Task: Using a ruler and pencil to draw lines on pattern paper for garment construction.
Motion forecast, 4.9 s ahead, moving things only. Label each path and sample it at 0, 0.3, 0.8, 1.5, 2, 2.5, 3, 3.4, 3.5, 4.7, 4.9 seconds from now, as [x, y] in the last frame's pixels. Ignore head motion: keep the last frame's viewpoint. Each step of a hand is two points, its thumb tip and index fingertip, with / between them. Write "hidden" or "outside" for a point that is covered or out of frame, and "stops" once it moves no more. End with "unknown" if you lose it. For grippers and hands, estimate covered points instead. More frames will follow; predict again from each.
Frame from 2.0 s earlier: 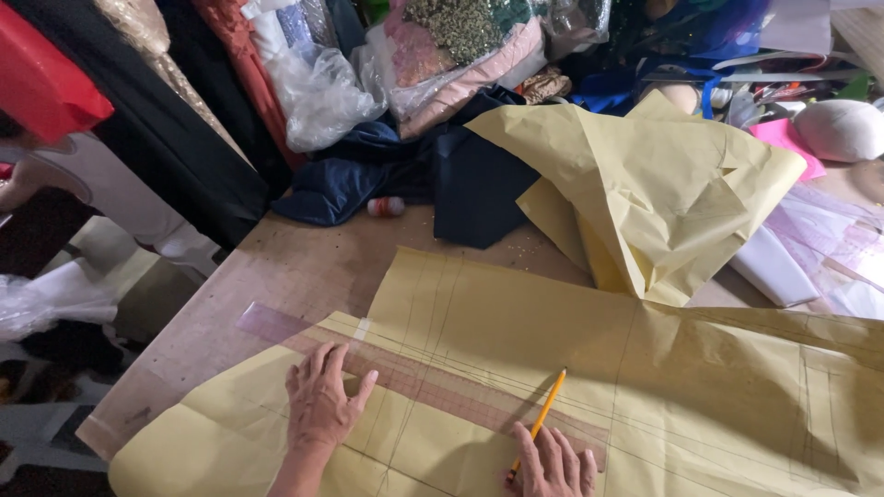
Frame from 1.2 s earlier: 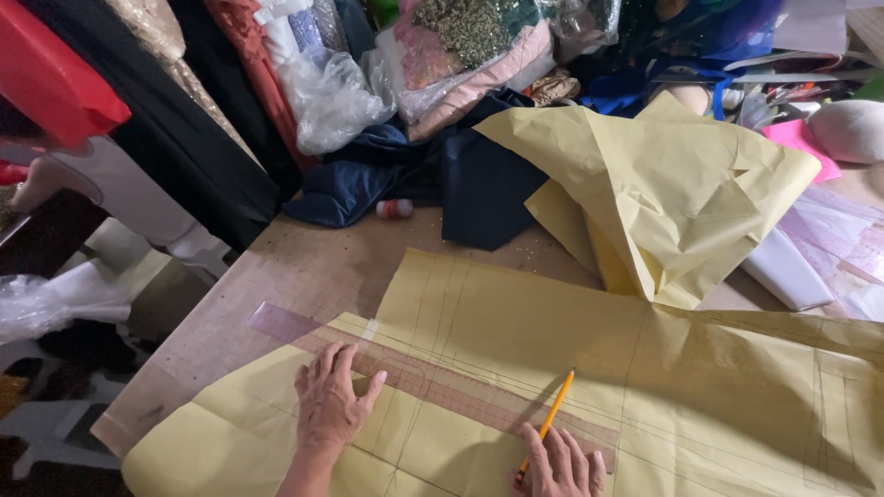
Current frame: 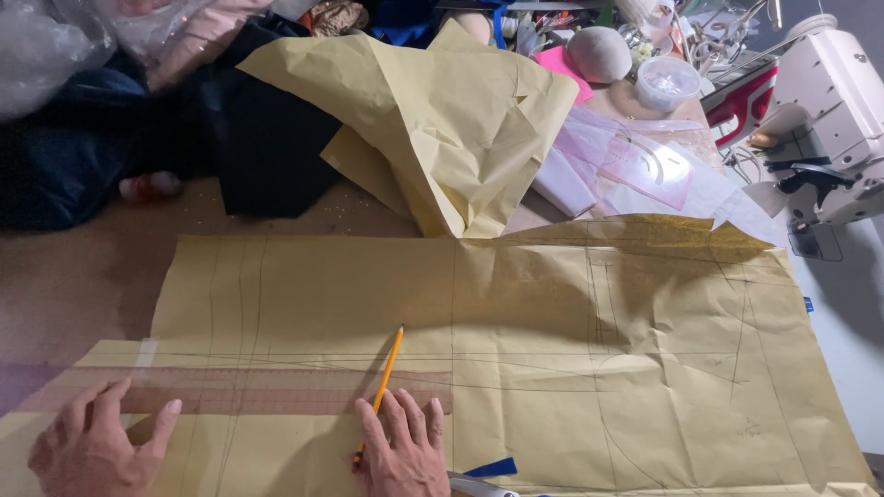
straight translucent pink ruler: [207, 391] [204, 391] [213, 391] [232, 393] [206, 395] [205, 392] [214, 392] [249, 393] [252, 396] [245, 395] [240, 393]
right hand: [366, 456]/[362, 402] [366, 459]/[362, 402] [368, 459]/[364, 404] [371, 456]/[369, 402] [365, 462]/[363, 405] [366, 460]/[363, 403] [370, 464]/[366, 403] [377, 446]/[371, 399] [379, 444]/[370, 400] [376, 433]/[368, 399] [372, 453]/[365, 399]

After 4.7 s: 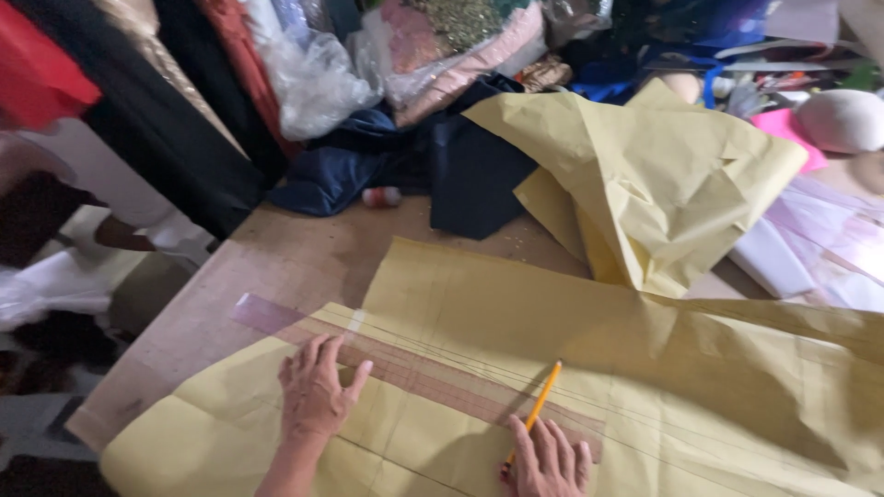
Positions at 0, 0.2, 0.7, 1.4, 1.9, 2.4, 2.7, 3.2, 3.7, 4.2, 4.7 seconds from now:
straight translucent pink ruler: [418, 376] [414, 372] [393, 366] [402, 361] [396, 363] [404, 365] [402, 365] [415, 373] [372, 359] [371, 361] [389, 364]
orange pencil: [535, 411] [533, 411] [531, 416] [532, 410] [533, 414] [536, 414] [538, 413] [559, 405] [390, 339] [342, 320] [517, 373]
left hand: [367, 364]/[343, 338] [366, 364]/[342, 339] [404, 355]/[338, 340] [411, 367]/[335, 344] [411, 371]/[341, 341] [414, 370]/[344, 338] stops
right hand: [517, 451]/[518, 416] [506, 469]/[514, 416] [502, 473]/[515, 419] [500, 470]/[517, 416] [505, 472]/[521, 419] [505, 472]/[520, 418] [509, 471]/[521, 419] [544, 450]/[547, 416] [409, 345]/[400, 338] [363, 322]/[360, 326] [544, 376]/[530, 376]

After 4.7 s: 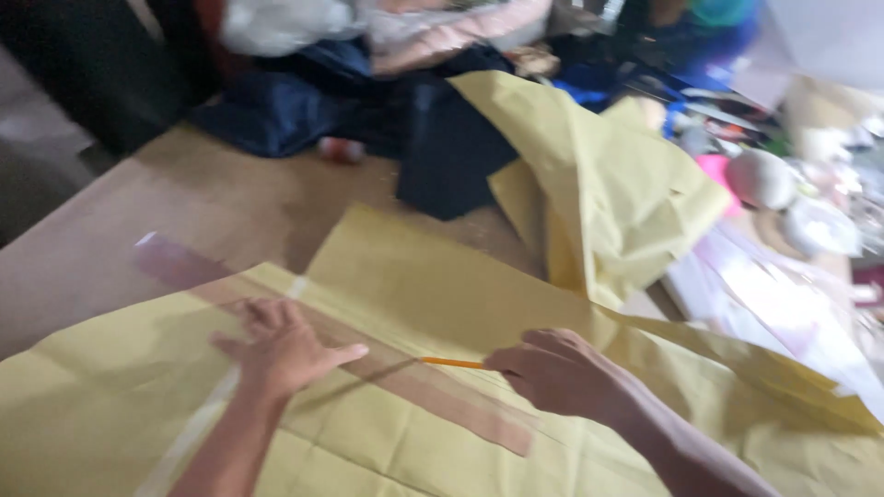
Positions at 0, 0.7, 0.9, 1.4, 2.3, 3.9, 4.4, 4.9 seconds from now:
straight translucent pink ruler: [331, 338] [322, 333] [325, 334] [379, 383] [474, 403] [313, 442] [324, 446] [308, 435]
orange pencil: [477, 366] [567, 406] [573, 410] [724, 488] [605, 430] hidden hidden outside
left hand: [368, 349]/[275, 299] [370, 345]/[272, 299] [370, 347]/[272, 301] [420, 413]/[354, 353] outside/[542, 422] [351, 492]/[370, 458] outside/[371, 453] [335, 464]/[302, 411]
right hand: [504, 372]/[487, 369] [593, 412]/[585, 421] [610, 419]/[615, 437] outside [638, 444]/[615, 431] unknown

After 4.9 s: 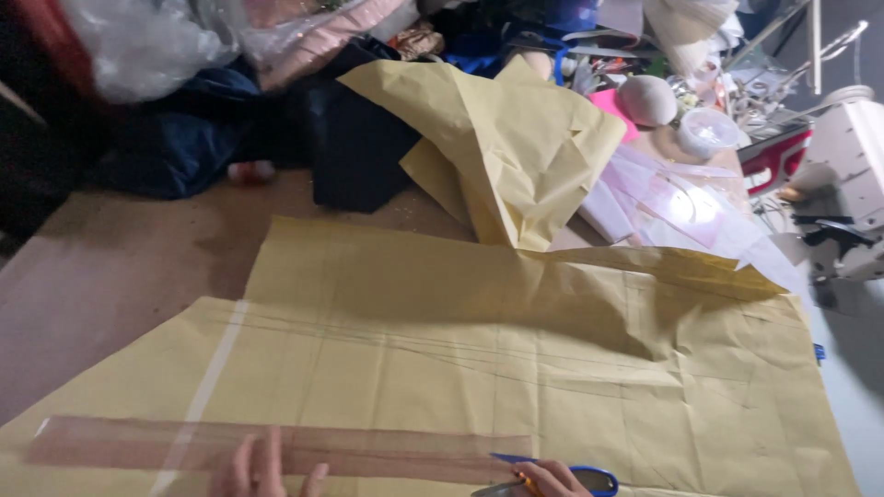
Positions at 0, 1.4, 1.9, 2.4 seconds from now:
straight translucent pink ruler: [283, 449] [355, 380] [365, 386] [341, 375]
orange pencil: [530, 483] [529, 439] [537, 445] [528, 445]
left hand: [320, 467]/[274, 429] [347, 385]/[290, 354] stops
right hand: [520, 485]/[513, 471] [559, 437]/[553, 433] [532, 426]/[530, 430] [514, 448]/[512, 433]

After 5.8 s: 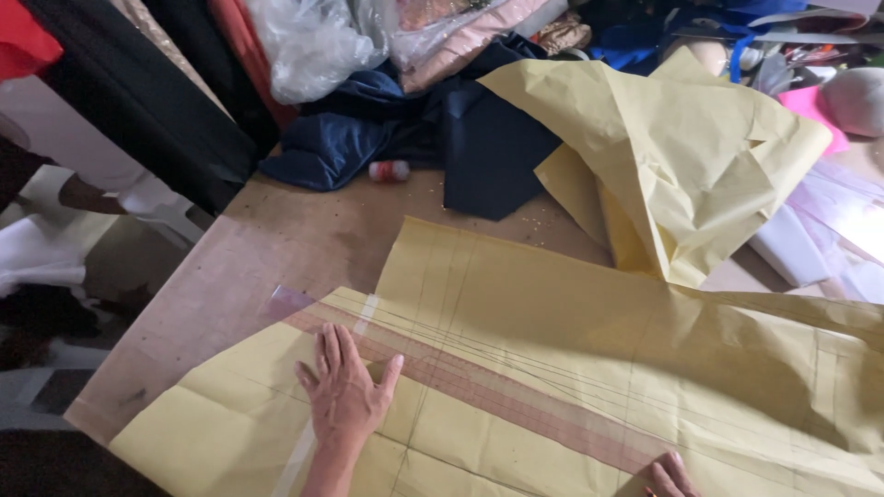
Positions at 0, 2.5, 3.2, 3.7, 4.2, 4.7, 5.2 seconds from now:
straight translucent pink ruler: [470, 382] [442, 368] [432, 392] stops
curved translucent pink ruler: hidden outside outside [877, 200] [711, 162] [570, 444] [598, 451]
left hand: [398, 358]/[337, 328] [408, 358]/[358, 315] [379, 379]/[324, 328] [466, 434]/[409, 331] [643, 296]/[713, 295] [544, 434]/[553, 419] [555, 431]/[564, 430]
right hand: [645, 477]/[645, 489] [856, 325]/[829, 314] outside unknown

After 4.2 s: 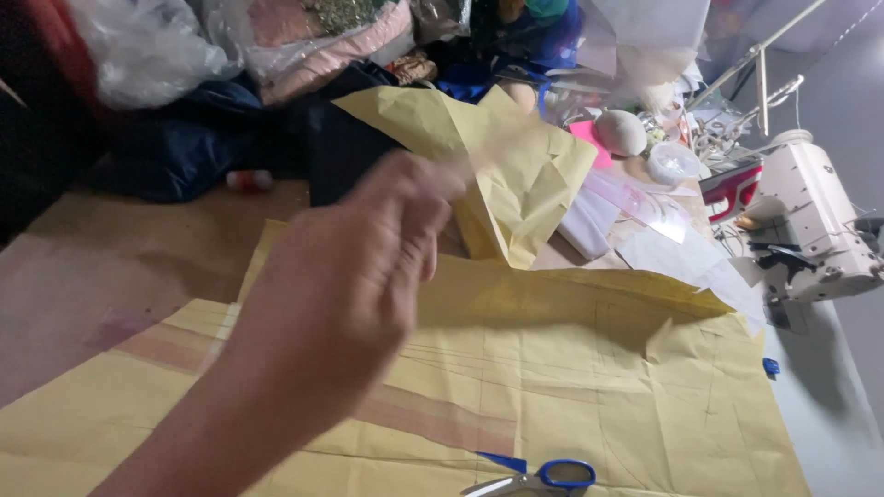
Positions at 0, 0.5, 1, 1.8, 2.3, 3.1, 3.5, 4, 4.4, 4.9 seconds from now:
straight translucent pink ruler: [366, 400] [366, 400] [366, 400] [312, 373] [310, 360] [313, 367] stops
orange pencil: [630, 347] [565, 440] [554, 428] [541, 423] [559, 422] [558, 416] [560, 418] [562, 422] [568, 428] [615, 447]
curved translucent pink ruler: [483, 152] [429, 402] [455, 408] [457, 398] [446, 392] [435, 383] [438, 385] [450, 387] [460, 390] [473, 393]
left hand: [421, 224]/[465, 222] [405, 397]/[413, 384] [417, 397]/[427, 397] [374, 405]/[335, 358] [375, 403]/[337, 356] [372, 408]/[336, 357] [372, 406]/[336, 357] [373, 405]/[337, 357] [378, 408]/[347, 360] [386, 416]/[360, 364]
right hand: [719, 443]/[740, 336] [522, 443]/[504, 429] [502, 439]/[500, 397] [523, 425]/[508, 397] [521, 416]/[512, 395] [520, 402]/[515, 381] [521, 402]/[517, 380] [523, 409]/[517, 385] [531, 414]/[526, 390] [587, 440]/[585, 451]

